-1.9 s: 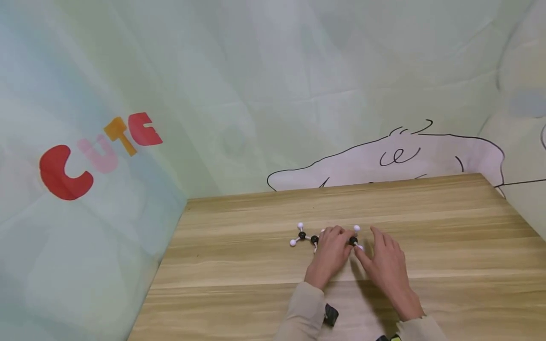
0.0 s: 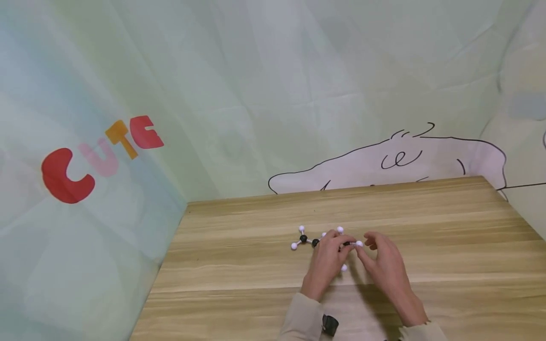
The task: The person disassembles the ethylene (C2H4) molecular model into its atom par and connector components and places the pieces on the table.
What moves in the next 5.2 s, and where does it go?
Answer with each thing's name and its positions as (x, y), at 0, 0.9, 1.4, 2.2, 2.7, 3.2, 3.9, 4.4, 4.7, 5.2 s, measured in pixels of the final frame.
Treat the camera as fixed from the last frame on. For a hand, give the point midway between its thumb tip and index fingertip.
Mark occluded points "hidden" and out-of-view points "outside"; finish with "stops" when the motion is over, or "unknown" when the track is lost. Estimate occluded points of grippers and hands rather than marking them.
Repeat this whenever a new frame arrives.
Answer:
ethylene ball-and-stick model: (346, 246) (343, 245) (332, 242) (314, 236) (317, 237) (318, 238) stops
white hydrogen ball: (359, 243) (357, 247) (362, 246) (374, 237) (374, 238) (375, 233) stops
white hydrogen ball: (340, 229) (338, 230) (327, 226) (310, 218) (314, 221) stops
short white connector stick: (352, 243) (350, 245) (340, 241) (323, 234) (327, 235) (328, 236) (331, 237) stops
black carbon ball: (346, 243) (343, 244) (333, 240) (316, 233) (319, 234) (320, 235) (322, 236) stops
right hand: (349, 239) (342, 245) (349, 244) (359, 234) (361, 235) (363, 232) stops

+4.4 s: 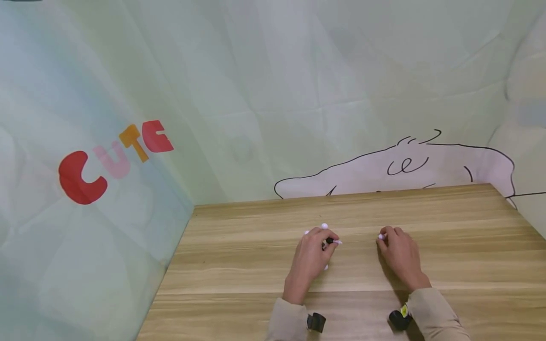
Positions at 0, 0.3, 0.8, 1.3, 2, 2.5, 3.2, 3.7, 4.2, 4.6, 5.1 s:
ethylene ball-and-stick model: (328, 242) (328, 243) (329, 242) (332, 243) (337, 243) (340, 244) (316, 228) (325, 233) (326, 236) stops
white hydrogen ball: (324, 226) (325, 226) (324, 225) (328, 226) (332, 227) (335, 229) (308, 214) (316, 219) (319, 220) stops
short white connector stick: (338, 242) (339, 241) (338, 239) (343, 242) (347, 244) (347, 245) (367, 241) (368, 263) stops
black carbon ball: (329, 241) (330, 240) (331, 238) (334, 239) (338, 241) (341, 243) (316, 227) (325, 232) (328, 234) stops
left hand: (327, 240) (327, 240) (324, 237) (328, 239) (332, 240) (335, 243) (309, 226) (318, 231) (321, 234) (322, 234) (324, 237)
right hand: (368, 235) (368, 234) (369, 235) (366, 231) (336, 242) (336, 245) (358, 240) (358, 262) stops

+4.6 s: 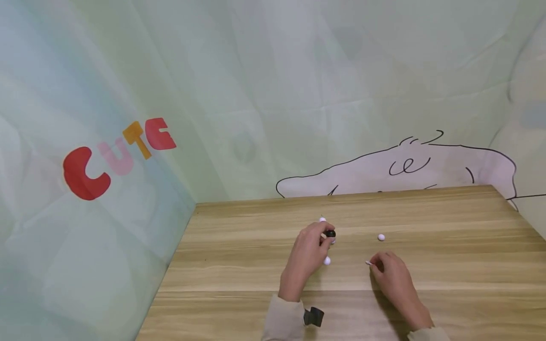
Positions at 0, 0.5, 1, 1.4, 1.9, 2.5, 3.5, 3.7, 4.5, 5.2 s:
ethylene ball-and-stick model: (329, 235) (329, 238) (336, 239) (339, 248) (340, 252) (341, 256) (336, 257) (335, 257) (318, 251) (328, 252)
white hydrogen ball: (322, 220) (324, 221) (335, 226) (348, 230) (354, 237) (357, 245) (356, 249) (357, 249) (398, 234) (393, 235)
short white connector stick: hidden hidden hidden (345, 234) (348, 238) (349, 245) (347, 248) (347, 249) (328, 242) (339, 243)
black carbon ball: (331, 234) (331, 236) (338, 238) (339, 239) (340, 241) (339, 246) (335, 247) (335, 248) (318, 241) (328, 244)
left hand: (324, 233) (326, 236) (330, 237) (332, 235) (334, 239) (337, 246) (334, 250) (334, 251) (317, 242) (326, 245)
right hand: (358, 263) (359, 264) (359, 262) (360, 262) (356, 240) (343, 242) (343, 249) (343, 249) (384, 232) (378, 235)

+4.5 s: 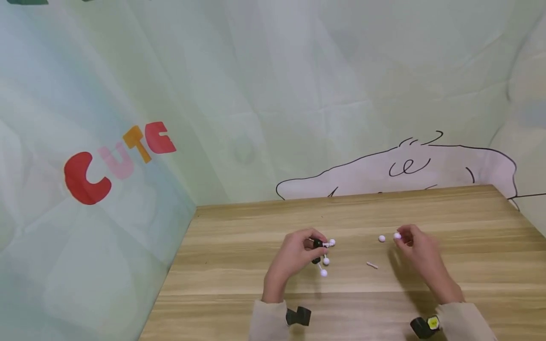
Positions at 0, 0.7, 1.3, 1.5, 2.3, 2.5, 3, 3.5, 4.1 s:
ethylene ball-and-stick model: (317, 253) (327, 254) (329, 257) (329, 257) (329, 257) (330, 256) (331, 254) stops
short white connector stick: (327, 244) (339, 245) (340, 246) (340, 247) (340, 247) (341, 245) (343, 244) (345, 246) (344, 250)
black carbon ball: (317, 243) (327, 246) (330, 248) (330, 249) (330, 248) (331, 247) (332, 245) (335, 247) (336, 249)
left hand: (317, 244) (325, 248) (327, 249) (327, 250) (327, 248) (325, 245) (327, 243) (331, 245) (331, 248)
right hand: (384, 234) (378, 237) (376, 237) (376, 237) (377, 237) (379, 236) (363, 230) (336, 245) (334, 249)

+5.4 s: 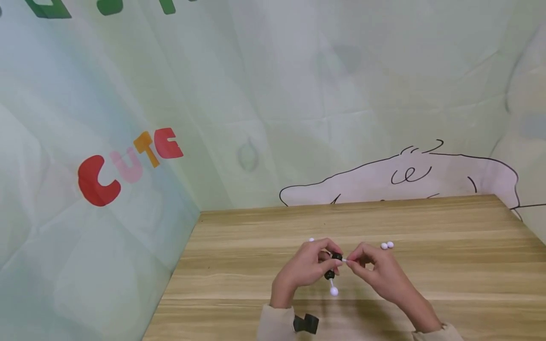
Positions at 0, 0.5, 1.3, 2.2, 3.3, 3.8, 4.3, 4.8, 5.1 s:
ethylene ball-and-stick model: (332, 270) (330, 271) (328, 272) (310, 268) (306, 255) (310, 254) (316, 253) (319, 253) (327, 261)
short white connector stick: (345, 260) (344, 260) (344, 262) (353, 259) (375, 269) (376, 269) (376, 269) hidden hidden
black carbon ball: (337, 257) (337, 256) (336, 258) hidden (307, 243) (309, 242) (320, 248) (327, 250) (338, 257)
left hand: (331, 257) (330, 256) (330, 259) (304, 251) (298, 241) (302, 241) (307, 250) (315, 254) (326, 261)
right hand: (336, 261) (336, 262) (337, 265) (348, 262) (365, 268) (365, 268) (364, 264) (347, 250) (332, 255)

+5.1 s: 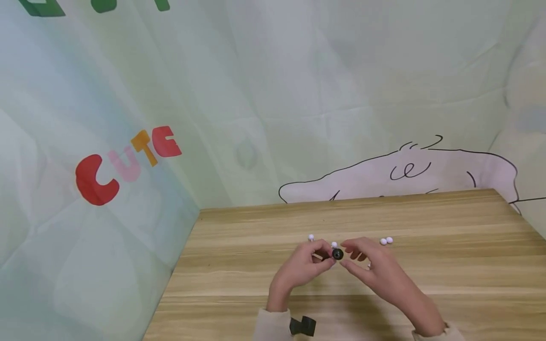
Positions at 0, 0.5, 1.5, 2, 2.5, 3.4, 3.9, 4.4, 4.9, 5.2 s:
ethylene ball-and-stick model: (326, 258) (328, 259) (324, 264) (325, 265) (321, 268) (303, 256) (306, 254) (309, 250) (311, 248) (312, 247)
black carbon ball: (337, 254) (343, 256) (342, 261) (344, 264) (376, 261) (424, 258) (440, 264) (446, 268) stops
left hand: (324, 257) (326, 261) (325, 267) (326, 269) (317, 267) (300, 254) (302, 253) (302, 249) stops
right hand: (330, 252) (328, 256) (326, 262) (328, 264) unknown

